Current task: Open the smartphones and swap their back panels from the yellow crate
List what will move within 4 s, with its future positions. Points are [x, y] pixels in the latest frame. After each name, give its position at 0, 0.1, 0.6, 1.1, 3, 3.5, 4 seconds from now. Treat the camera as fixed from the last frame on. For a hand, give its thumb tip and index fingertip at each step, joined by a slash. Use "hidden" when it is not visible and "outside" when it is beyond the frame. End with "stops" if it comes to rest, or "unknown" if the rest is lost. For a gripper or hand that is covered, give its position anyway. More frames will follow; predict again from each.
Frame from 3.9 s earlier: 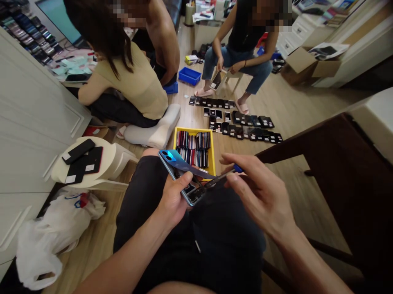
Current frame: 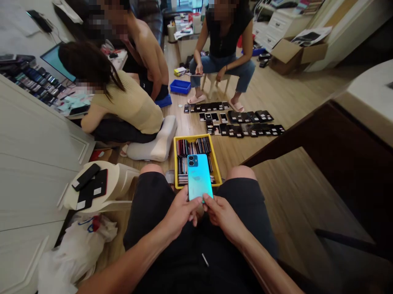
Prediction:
blue-turquoise smartphone: [200, 178] [199, 179] [198, 184] [174, 176] [185, 212] [191, 207] [196, 203]
left hand: [205, 196]/[200, 192] [203, 196]/[200, 193] [201, 199]/[198, 195] [176, 170]/[176, 168] [194, 203]/[195, 180] unknown
right hand: [203, 192]/[206, 208] [203, 195]/[205, 211] [196, 202]/[199, 217] [175, 199]/[187, 208] [208, 173]/[214, 181] [207, 170]/[191, 164] [196, 242]/[188, 226]

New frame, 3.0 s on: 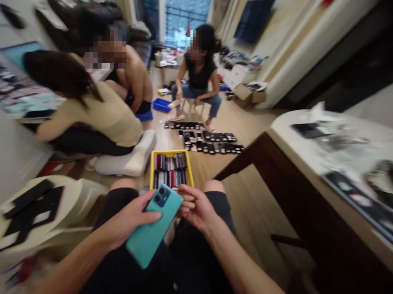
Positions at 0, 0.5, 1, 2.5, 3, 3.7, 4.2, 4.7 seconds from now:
blue-turquoise smartphone: [154, 226] [161, 221] [167, 216] [166, 213] [167, 207] [168, 181] [172, 178] [175, 174]
right hand: [179, 185]/[185, 194] [176, 182]/[164, 177] [162, 256]/[155, 241] [194, 204]/[192, 202] [170, 203]/[173, 202] [163, 194]/[166, 182] [173, 180]/[174, 178] [173, 167]/[174, 169]

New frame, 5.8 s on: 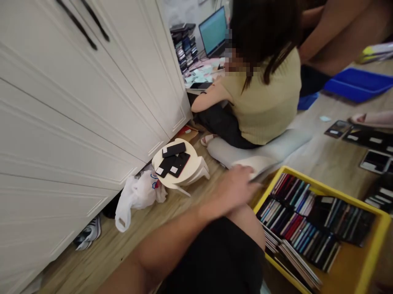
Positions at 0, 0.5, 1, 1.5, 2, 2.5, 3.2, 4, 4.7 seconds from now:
glossy black smartphone: [174, 149] [176, 150] [192, 154] outside hidden hidden outside outside outside
left hand: [258, 185]/[251, 176] [175, 154]/[174, 148] [184, 161]/[184, 162] outside unknown

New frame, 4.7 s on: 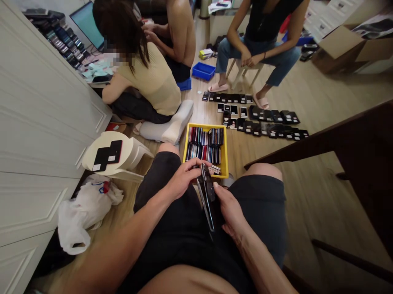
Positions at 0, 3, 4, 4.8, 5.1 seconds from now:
glossy black smartphone: [208, 196] [250, 180] [241, 175] stops
small white glue tube: hidden [336, 243] [246, 196] [249, 197] [251, 197]
left hand: [205, 171]/[207, 169] [237, 179]/[225, 171] [231, 179]/[227, 172] stops
right hand: [212, 181]/[205, 185] [323, 231]/[307, 232] [238, 188]/[235, 198] [241, 188]/[238, 199] [243, 188]/[240, 200]

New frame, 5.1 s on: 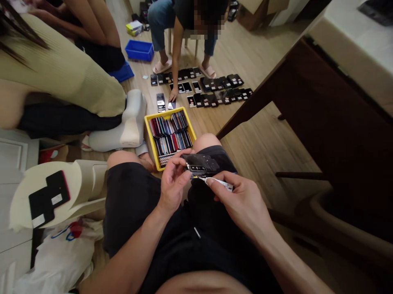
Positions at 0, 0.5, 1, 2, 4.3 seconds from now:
glossy black smartphone: [202, 165] [203, 165] [202, 166] [210, 164] [210, 166]
small white glue tube: [218, 183] [219, 183] [221, 184] [237, 184] hidden
left hand: [191, 172]/[187, 167] [191, 172]/[188, 167] [190, 171]/[188, 167] [190, 169]/[187, 165] [196, 168]/[187, 158]
right hand: [207, 178]/[210, 190] [208, 177]/[212, 190] [212, 177]/[214, 190] [226, 176]/[229, 190] [273, 187]/[272, 160]

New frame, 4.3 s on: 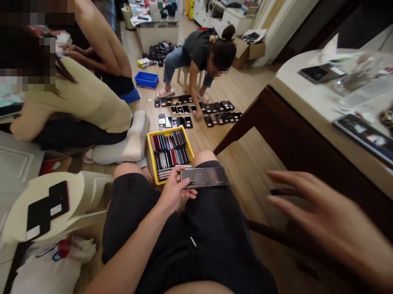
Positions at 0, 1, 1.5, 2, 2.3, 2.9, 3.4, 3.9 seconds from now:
glossy black smartphone: [204, 177] [202, 173] [201, 193] [203, 205] [202, 208] [201, 208] [200, 204] [199, 205]
left hand: [192, 178]/[185, 170] [199, 178]/[197, 184] [196, 196]/[195, 208] [196, 200]/[195, 214] [197, 200]/[191, 216] [198, 210]/[198, 220] stops
right hand: [251, 193]/[250, 172] [201, 178]/[198, 177] [205, 181]/[204, 173] [202, 187]/[203, 191] [201, 188]/[203, 194] [204, 188]/[202, 195] [201, 194]/[199, 185] [199, 195]/[197, 188]

